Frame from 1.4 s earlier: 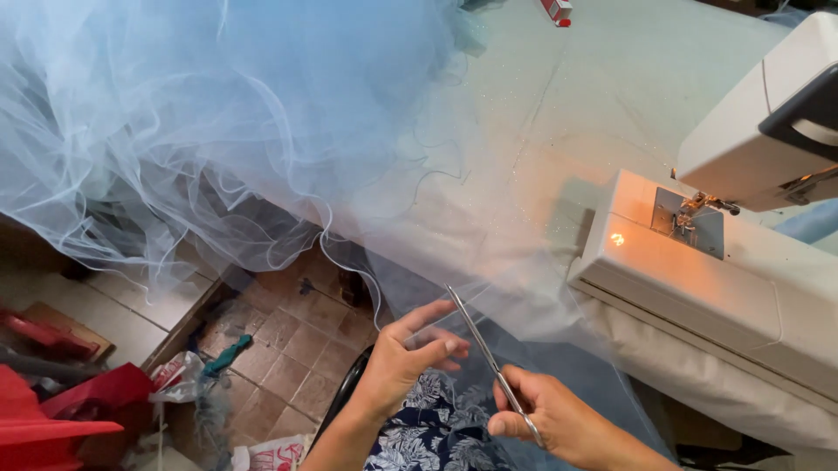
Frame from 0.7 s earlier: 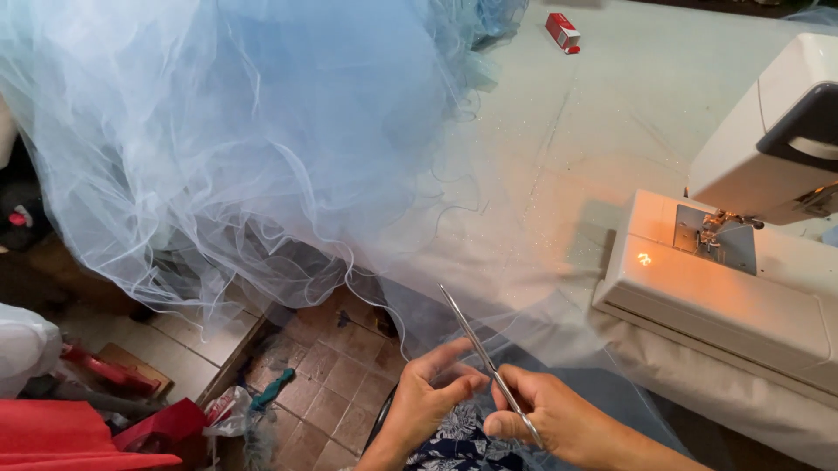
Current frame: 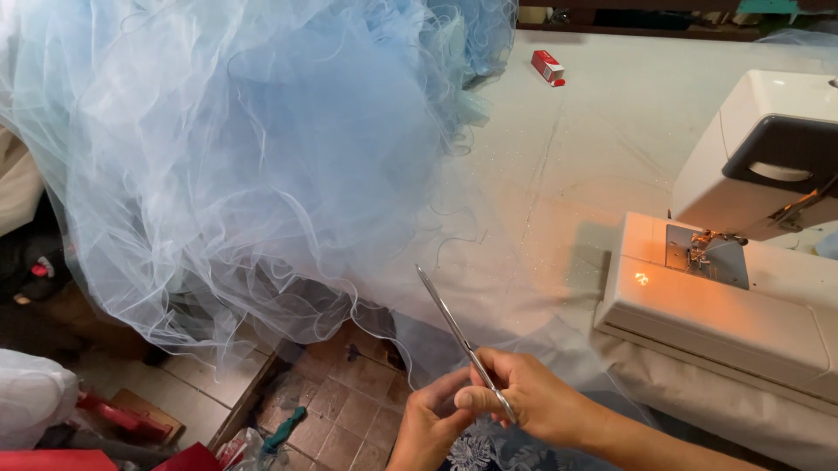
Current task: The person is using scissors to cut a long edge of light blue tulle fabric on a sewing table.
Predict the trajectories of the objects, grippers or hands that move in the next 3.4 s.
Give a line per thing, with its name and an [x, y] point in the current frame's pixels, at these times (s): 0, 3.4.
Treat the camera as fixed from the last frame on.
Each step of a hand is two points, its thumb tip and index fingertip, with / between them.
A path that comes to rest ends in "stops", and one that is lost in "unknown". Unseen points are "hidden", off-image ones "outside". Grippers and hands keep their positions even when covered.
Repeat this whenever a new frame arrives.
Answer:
metal scissors: [467, 347] [505, 203]
light blue tulle fabric: [295, 177] [292, 156]
left hand: [485, 395]/[494, 392] [307, 266]/[310, 238]
right hand: [457, 400]/[488, 395] [493, 263]/[516, 248]

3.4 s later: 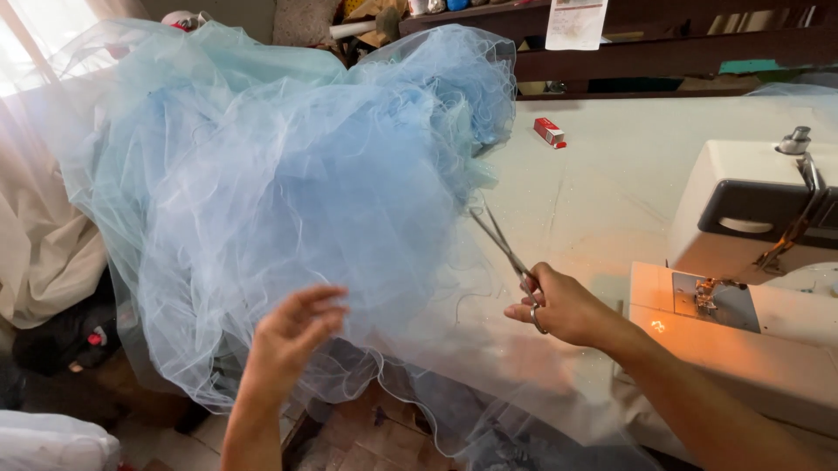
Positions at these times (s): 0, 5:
light blue tulle fabric: [327, 229] [352, 244]
left hand: [339, 322]/[342, 297] [279, 167]/[291, 124]

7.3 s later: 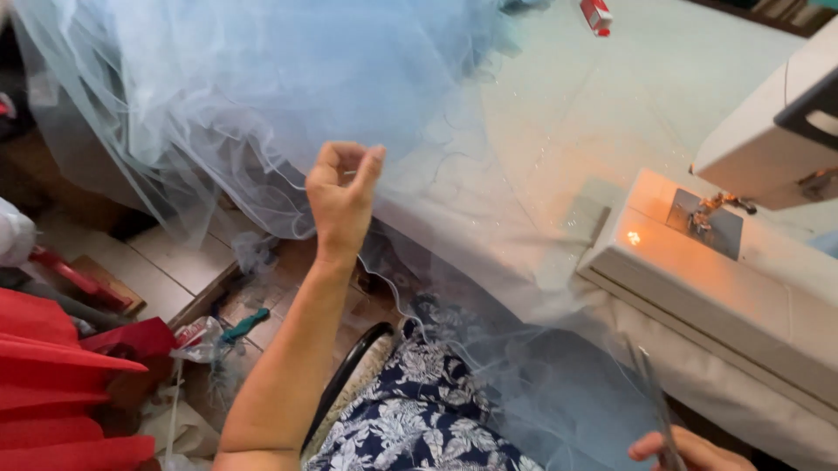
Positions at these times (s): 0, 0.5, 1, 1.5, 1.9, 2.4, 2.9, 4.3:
metal scissors: [657, 408] [626, 447] [574, 420] [549, 413] [510, 385] [494, 359] [471, 321] [412, 230]
light blue tulle fabric: [301, 92] [351, 129] [350, 126] [347, 129] [337, 111] [314, 98] [311, 80] [313, 55]
left hand: [379, 148]/[368, 156] [407, 221]/[405, 235] [448, 298]/[444, 303] [476, 340]/[465, 314] [478, 342]/[474, 312] [482, 350]/[479, 316] [473, 347]/[477, 316] [467, 350]/[482, 314]
right hand: [655, 463]/[635, 457] outside outside/[578, 467] [555, 466]/[569, 463] [499, 437]/[523, 426] [478, 408]/[520, 405] [455, 374]/[492, 366] [391, 273]/[433, 276]

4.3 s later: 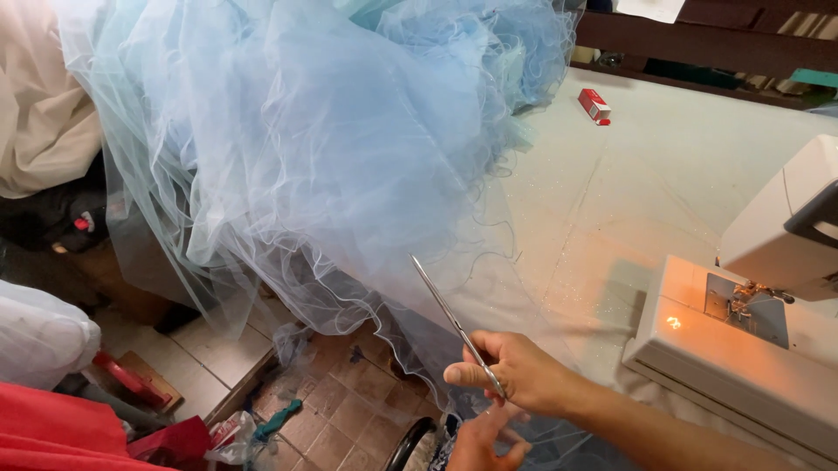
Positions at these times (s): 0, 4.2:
metal scissors: [460, 330] [702, 352]
left hand: [519, 445]/[531, 405] [284, 82]/[266, 64]
right hand: [444, 374]/[482, 373] [700, 390]/[683, 412]

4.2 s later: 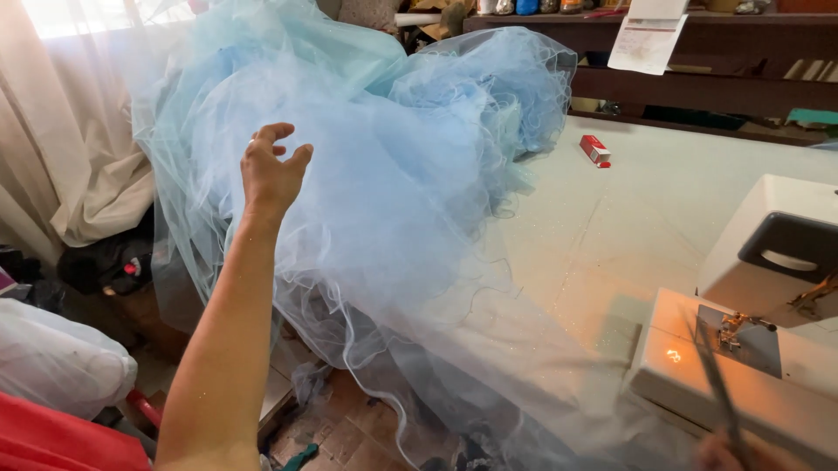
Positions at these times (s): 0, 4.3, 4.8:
light blue tulle fabric: [367, 209] [393, 209] [425, 243]
left hand: [306, 146]/[293, 132] [373, 191]/[354, 167] [428, 362]/[432, 340]

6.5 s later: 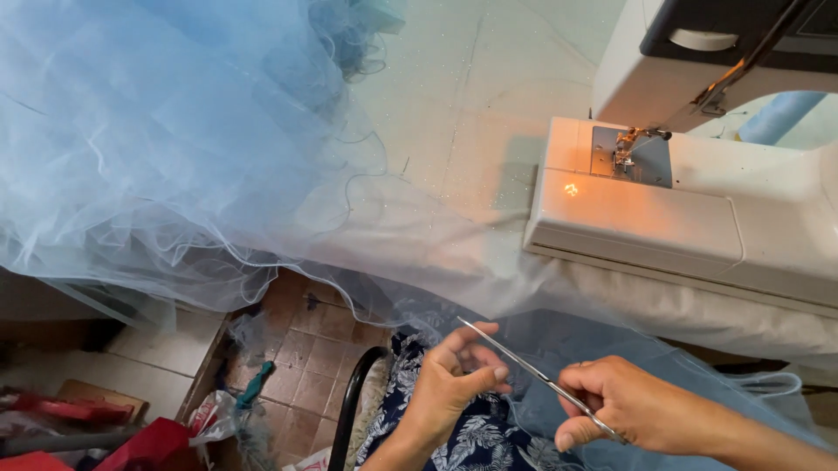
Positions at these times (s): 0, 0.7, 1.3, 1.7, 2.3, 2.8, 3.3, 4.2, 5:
metal scissors: [543, 379] [502, 351] [463, 321] [435, 308] [392, 278] [352, 264] [325, 249] [310, 237] [246, 229]
light blue tulle fabric: [196, 137] [159, 110] [125, 86] [121, 90] [119, 92] [113, 93] [79, 106] [51, 133] [31, 129]
left hand: [507, 370]/[499, 328] [508, 376]/[504, 334] [508, 365]/[503, 353] [501, 367]/[499, 359] [491, 374]/[504, 351] [494, 370]/[501, 325] [428, 390]/[441, 372] [287, 223]/[283, 193] [291, 252]/[293, 206]
right hand: [549, 446]/[587, 422] [505, 414]/[544, 389] [464, 378]/[498, 362] [434, 368]/[473, 347] [388, 337]/[437, 319] [346, 324]/[394, 299] [318, 301]/[362, 288] [312, 291]/[353, 276] [236, 279]/[281, 281]

